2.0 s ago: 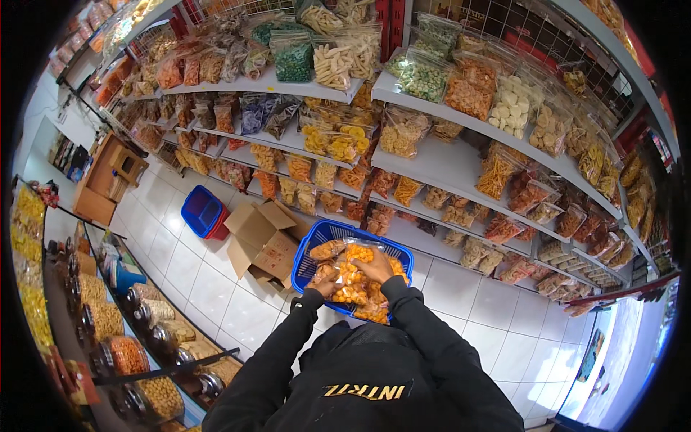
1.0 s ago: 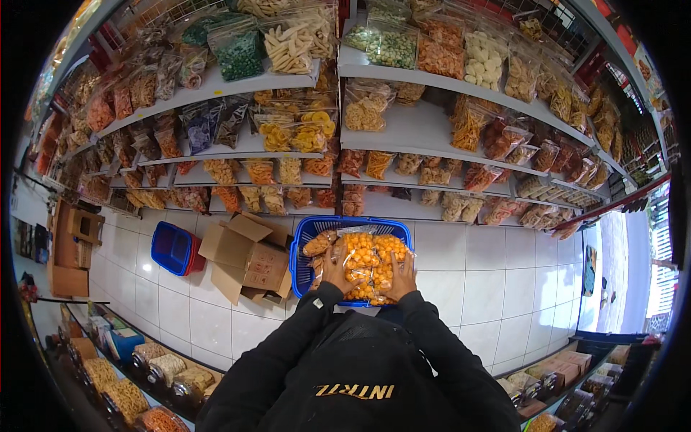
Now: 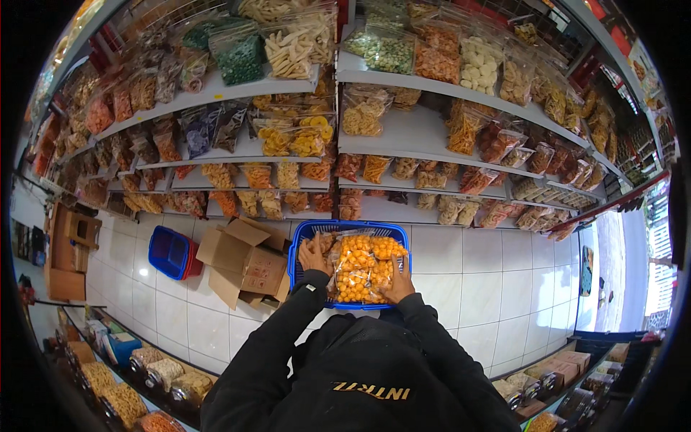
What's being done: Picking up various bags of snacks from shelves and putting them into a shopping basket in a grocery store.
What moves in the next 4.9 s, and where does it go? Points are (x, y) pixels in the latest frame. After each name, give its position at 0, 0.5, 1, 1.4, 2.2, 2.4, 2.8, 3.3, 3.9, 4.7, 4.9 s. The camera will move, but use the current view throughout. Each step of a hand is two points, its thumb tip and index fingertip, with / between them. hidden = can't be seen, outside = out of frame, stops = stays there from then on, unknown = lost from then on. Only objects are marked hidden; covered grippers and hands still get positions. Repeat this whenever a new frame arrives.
clear bag of orange snack balls: hidden hidden hidden hidden (606, 17) (585, 1) outside (605, 17) hidden (509, 282) (487, 310)
clear bag of orange snack balls: hidden hidden hidden hidden outside outside outside hidden hidden (525, 257) (501, 287)
left hand: (329, 260)/(316, 235) (328, 269)/(317, 247) (362, 224)/(345, 203) (563, 93)/(564, 68) (599, 17)/outside (582, 6)/outside (573, 4)/outside unknown
right hand: (378, 290)/(395, 254) (389, 286)/(408, 254) (433, 228)/(448, 190) (579, 119)/(580, 89) unknown

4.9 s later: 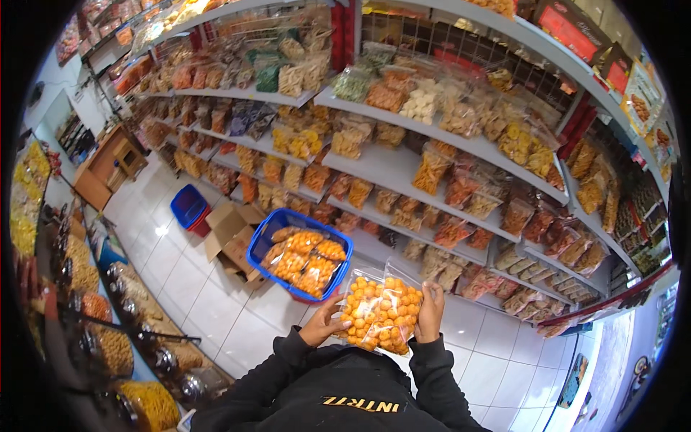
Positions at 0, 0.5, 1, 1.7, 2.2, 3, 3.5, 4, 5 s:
clear bag of orange snack balls: (364, 311) (323, 309) (273, 256) (275, 257) (273, 260) (273, 254) stops
clear bag of orange snack balls: (401, 309) (356, 313) (303, 247) (287, 236) (286, 238) (283, 232) hidden hidden hidden
left hand: (350, 324)/(347, 295) (310, 318)/(308, 299) (263, 257)/(266, 249) (287, 268)/(277, 248) (286, 272)/(277, 249) (279, 268)/(267, 246) (350, 166)/(349, 154) outside (439, 11)/outside
right hand: (426, 286)/(423, 286) (369, 300)/(358, 296) (305, 232)/(303, 235) (277, 231)/(295, 221) (278, 239)/(293, 228) (285, 236)/(297, 225) (396, 183)/(397, 176) outside/(517, 1) (513, 11)/(533, 10)

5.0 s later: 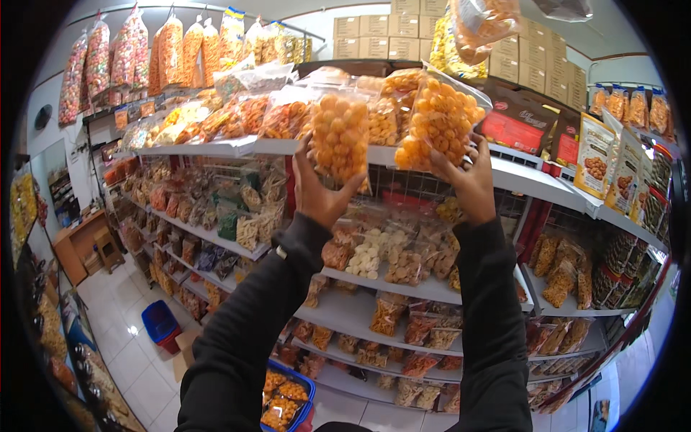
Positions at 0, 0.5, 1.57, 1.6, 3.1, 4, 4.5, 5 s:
clear bag of orange snack balls: (339, 135) (256, 342) (260, 400) (259, 400) hidden hidden hidden hidden
clear bag of orange snack balls: (441, 124) (337, 319) (301, 390) (300, 391) hidden hidden hidden hidden
clear bag of orange snack balls: (405, 81) (405, 81) (405, 81) (405, 81) (405, 81) (424, 79) (436, 74) (431, 93)
clear bag of orange snack balls: hidden hidden hidden hidden (425, 106) (431, 101) (451, 97) (446, 128)
left hand: (362, 175)/(314, 136) (268, 361)/(237, 337) outside/(278, 406) outside/(278, 405) (395, 201)/(392, 187) (426, 85)/(409, 69) (437, 85)/(428, 67) (430, 112)/(410, 90)
right hand: (437, 154)/(462, 137) (330, 337)/(344, 319) (294, 387)/(312, 380) (293, 387)/(311, 381) (427, 216)/(429, 194) (438, 94)/(438, 98) (452, 96)/(447, 95) (461, 123)/(461, 103)

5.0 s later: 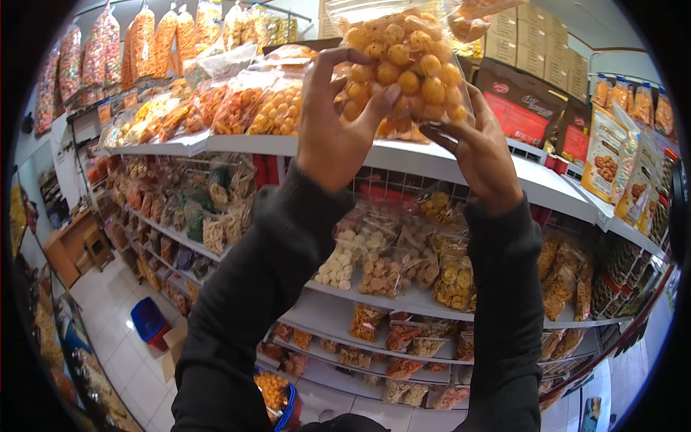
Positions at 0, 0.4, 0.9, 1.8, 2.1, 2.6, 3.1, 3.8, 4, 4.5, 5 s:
clear bag of orange snack balls: (399, 67) (307, 286) (255, 423) (220, 405) (237, 409) (242, 410) (234, 407) (226, 405) stops
clear bag of orange snack balls: (423, 117) (374, 301) (292, 420) (258, 395) (248, 381) (251, 381) (238, 378) stops
left hand: (396, 94)/(367, 64) (301, 337)/(273, 306) outside/(247, 427) (229, 420)/(206, 393) (239, 420)/(228, 393) (241, 417)/(232, 394) (229, 397)/(225, 380) (242, 425)/(248, 421) outside/(262, 428) (252, 359)/(257, 348) (356, 93)/(347, 93)
right hand: (446, 110)/(447, 82) (365, 327)/(372, 256) outside/(294, 407) (271, 400)/(270, 393) (255, 378)/(264, 379) (252, 379)/(265, 379) (236, 380)/(247, 375) outside/(262, 429) outside (315, 372)/(317, 358) (429, 96)/(439, 99)

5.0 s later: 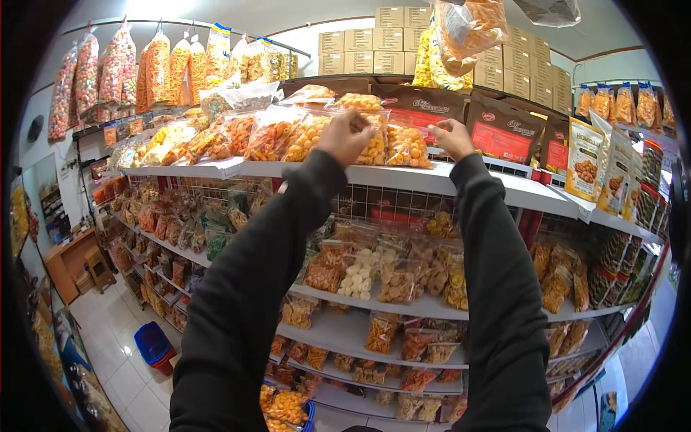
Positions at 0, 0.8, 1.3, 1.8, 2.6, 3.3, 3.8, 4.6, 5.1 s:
clear bag of orange snack balls: (360, 103) (362, 100) (389, 88) (404, 128) (310, 403) outside (216, 414) (244, 417) (239, 415)
clear bag of orange snack balls: (407, 147) (400, 147) (418, 132) (439, 134) (349, 391) outside outside (244, 392) (239, 387)
left hand: (372, 130)/(364, 130) (369, 107)/(333, 92) (391, 92)/(358, 80) (421, 154)/(384, 112) outside/(295, 392) outside (213, 416)/(212, 403) (232, 422)/(234, 403) (231, 402)/(230, 384)
right hand: (425, 129)/(433, 131) (396, 152)/(401, 139) (410, 141)/(430, 131) (416, 157)/(437, 139) (327, 417)/(337, 392) outside outside (243, 385)/(263, 387) (240, 384)/(255, 387)

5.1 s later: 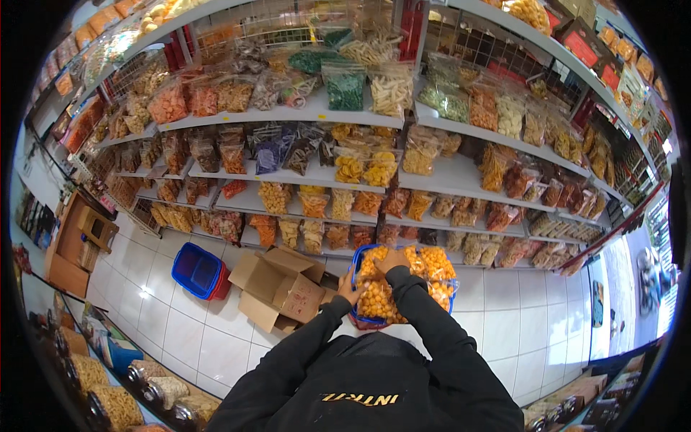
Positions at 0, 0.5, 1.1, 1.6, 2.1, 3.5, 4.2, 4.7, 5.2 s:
clear bag of orange snack balls: (499, 0) (499, 0) (499, 0) (499, 0) (499, 0) (504, 5) (562, 14) (543, 203) (514, 321)
clear bag of orange snack balls: (510, 8) (510, 8) (510, 8) (510, 8) (510, 8) (510, 12) (597, 35) (562, 185) (516, 304)
left hand: (369, 286)/(352, 266) (368, 282)/(358, 264) (368, 304)/(366, 309) (465, 313)/(463, 316) (488, 263)/(484, 265) (538, 32)/outside (596, 63)/(581, 15) (565, 228)/(551, 183) (529, 333)/(498, 315)
right hand: (375, 259)/(390, 255) (375, 267)/(381, 257) (439, 314)/(435, 310) (499, 323)/(492, 317) (544, 254)/(538, 249) (512, 4)/(503, 3) (599, 42)/(596, 31) (572, 198)/(567, 179) (524, 311)/(518, 296)

